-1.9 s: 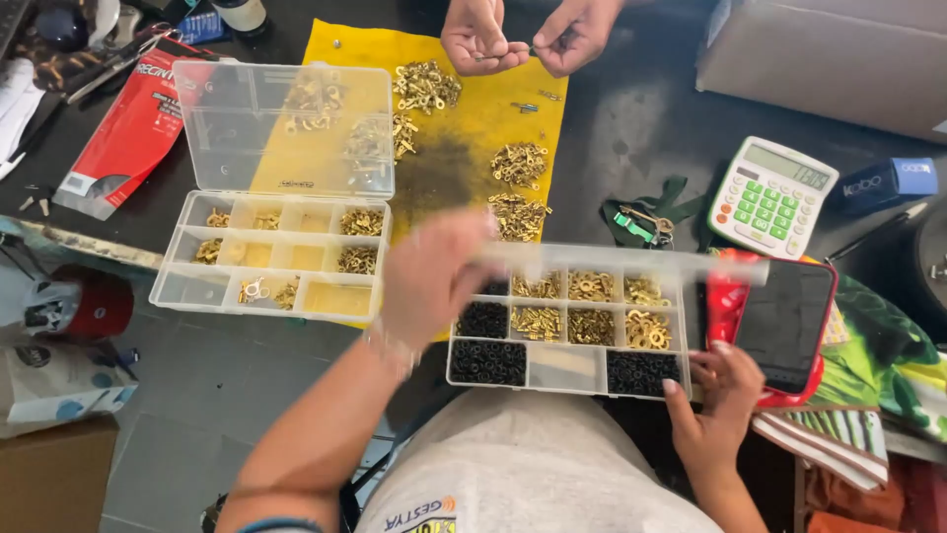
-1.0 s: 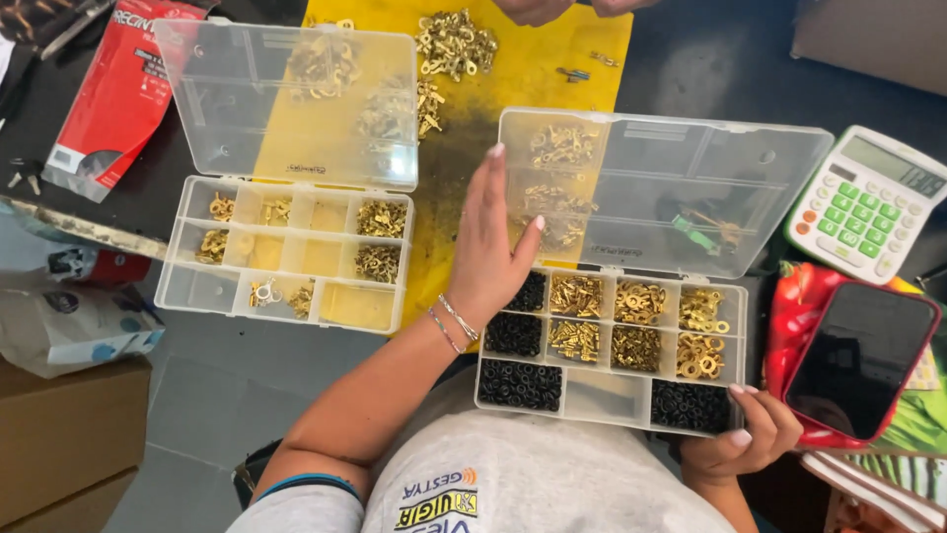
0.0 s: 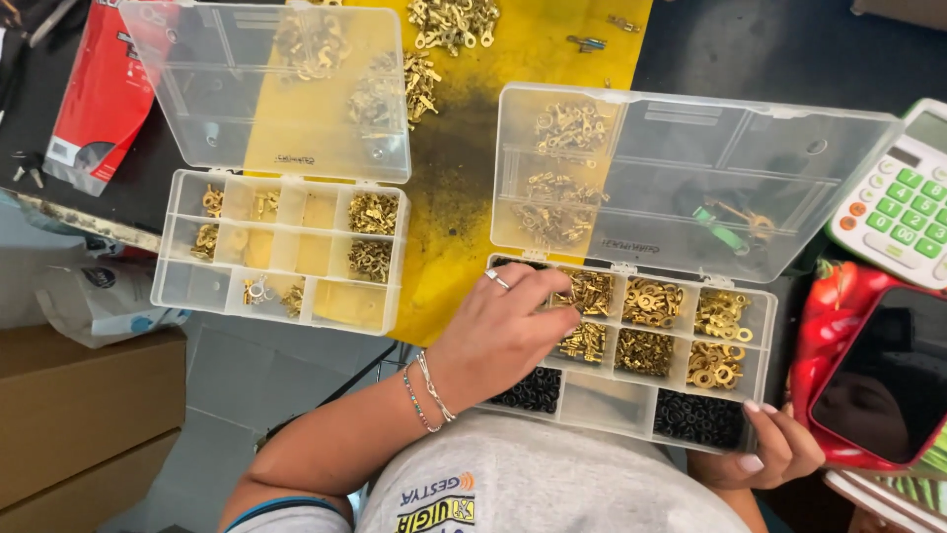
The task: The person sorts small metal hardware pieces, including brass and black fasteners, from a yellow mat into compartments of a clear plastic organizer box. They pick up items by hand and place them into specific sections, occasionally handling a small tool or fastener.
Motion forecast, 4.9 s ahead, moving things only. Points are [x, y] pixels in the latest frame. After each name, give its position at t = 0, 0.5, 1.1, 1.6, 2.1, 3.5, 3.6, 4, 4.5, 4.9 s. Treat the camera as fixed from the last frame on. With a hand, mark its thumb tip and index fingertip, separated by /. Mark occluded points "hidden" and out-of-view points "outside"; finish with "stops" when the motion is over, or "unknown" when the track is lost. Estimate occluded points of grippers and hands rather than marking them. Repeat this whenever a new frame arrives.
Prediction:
left hand: [559, 321]/[561, 324] [551, 294]/[565, 289] [586, 357]/[567, 278] [589, 362]/[565, 298] [587, 362]/[581, 275] [595, 354]/[570, 297] [589, 362]/[605, 269] [581, 383]/[567, 319] [586, 366]/[586, 304] [572, 341]/[552, 354]

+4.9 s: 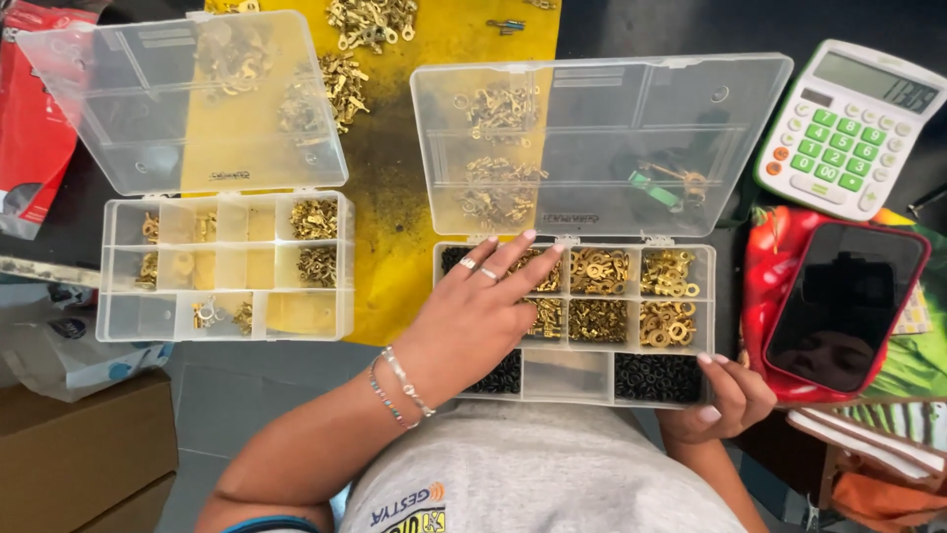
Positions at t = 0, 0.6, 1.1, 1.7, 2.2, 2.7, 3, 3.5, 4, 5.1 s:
clear organizer box with brass and black parts: [577, 246] [581, 246] [588, 247] [588, 248] [588, 248] [585, 248] [585, 247] [588, 248] [589, 251] [607, 257]
left hand: [525, 319]/[508, 334] [552, 303]/[546, 312] [530, 297]/[525, 311] [518, 286]/[514, 297] [512, 289]/[508, 304] [526, 305]/[518, 317] [530, 324]/[531, 322] [529, 312]/[527, 323] [456, 277]/[460, 287] [518, 316]/[501, 266]

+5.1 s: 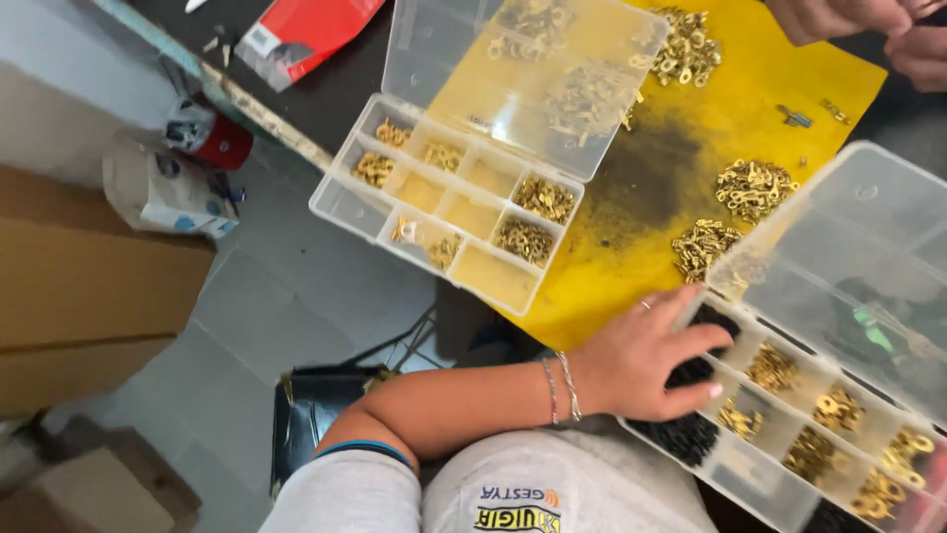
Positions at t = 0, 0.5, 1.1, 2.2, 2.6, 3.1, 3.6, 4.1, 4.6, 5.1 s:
small brass terminal: hidden hidden hidden hidden hidden hidden [658, 243] [655, 248] [662, 255] [671, 261]
left hand: [719, 389]/[729, 336] [608, 375]/[646, 359] [604, 371]/[628, 366] [682, 262]/[699, 246] [679, 259]/[692, 246] [679, 260]/[694, 244] [678, 246]/[682, 229] [681, 255]/[701, 219] [688, 259]/[699, 232] [694, 268]/[697, 244]

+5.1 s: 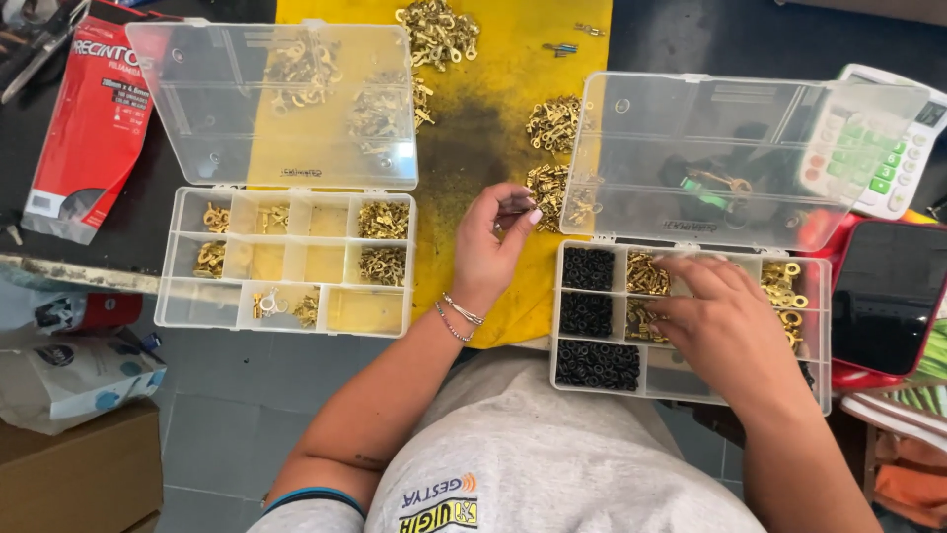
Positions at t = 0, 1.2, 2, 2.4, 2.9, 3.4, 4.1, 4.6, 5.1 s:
small brass terminal: [515, 218] [527, 212] [530, 212] [530, 211] [532, 211] [534, 210] [543, 219] [597, 272] [613, 308]
left hand: [535, 215]/[528, 193] [537, 214]/[528, 196] [538, 216]/[531, 199] [538, 215]/[531, 199] [539, 217]/[530, 199] [538, 216]/[531, 199] [547, 227]/[538, 206] [597, 283]/[583, 261] [611, 319]/[596, 304]
right hand: [656, 327]/[652, 309] [646, 323]/[640, 319] [649, 322]/[641, 318] [672, 338]/[644, 323] [648, 329]/[645, 322] [636, 329]/[642, 321] [642, 327]/[634, 311] [639, 310]/[650, 283] [619, 311]/[637, 295]

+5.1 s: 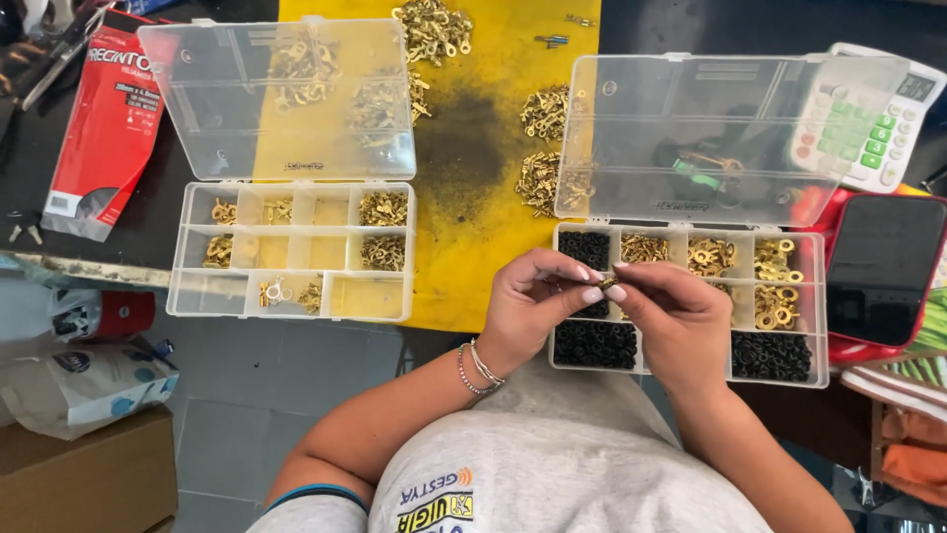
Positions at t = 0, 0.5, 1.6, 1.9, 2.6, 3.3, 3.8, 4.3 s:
small brass terminal: [601, 283] [598, 290] [594, 319] [599, 320] hidden hidden hidden hidden
small brass terminal: [611, 280] [607, 292] [608, 316] [605, 322] [763, 295] [718, 325] [710, 315] [695, 316]
left hand: [599, 294]/[585, 280] [600, 297]/[582, 283] [587, 318]/[585, 324] [588, 328]/[597, 331] [593, 316]/[616, 305] [531, 224]/[524, 205] [514, 193]/[518, 149] [526, 253]/[528, 231]
right hand: [609, 288]/[625, 272] [601, 297]/[614, 286] [599, 321]/[623, 297] [599, 325]/[608, 313] [770, 299]/[772, 295] [726, 328]/[729, 329] [709, 320]/[726, 321] [693, 323]/[714, 324]

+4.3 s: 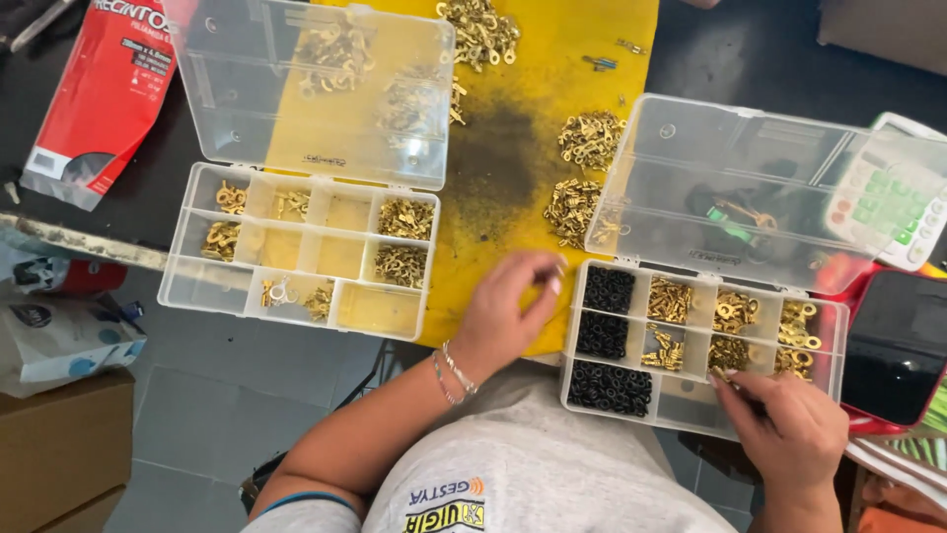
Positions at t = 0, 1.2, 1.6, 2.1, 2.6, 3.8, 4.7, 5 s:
small brass terminal: [718, 372] [568, 347] [566, 323] [584, 324] hidden hidden hidden hidden
thin dark wire with metal tip: hidden hidden [544, 43] hidden hidden [570, 279] [780, 354] [809, 401]
left hand: [558, 288]/[564, 265] [559, 353]/[574, 331] [556, 337]/[568, 314] [571, 321]/[577, 311] [552, 250]/[562, 246] [533, 238]/[545, 235] [546, 283]/[542, 278] [539, 278]/[553, 267]
right hand: [715, 379]/[736, 383] [567, 352]/[583, 358] [564, 326]/[581, 341] [581, 335]/[598, 337] [616, 353]/[626, 356] [601, 267]/[621, 270] [812, 360]/[826, 357] [806, 393]/[824, 390]

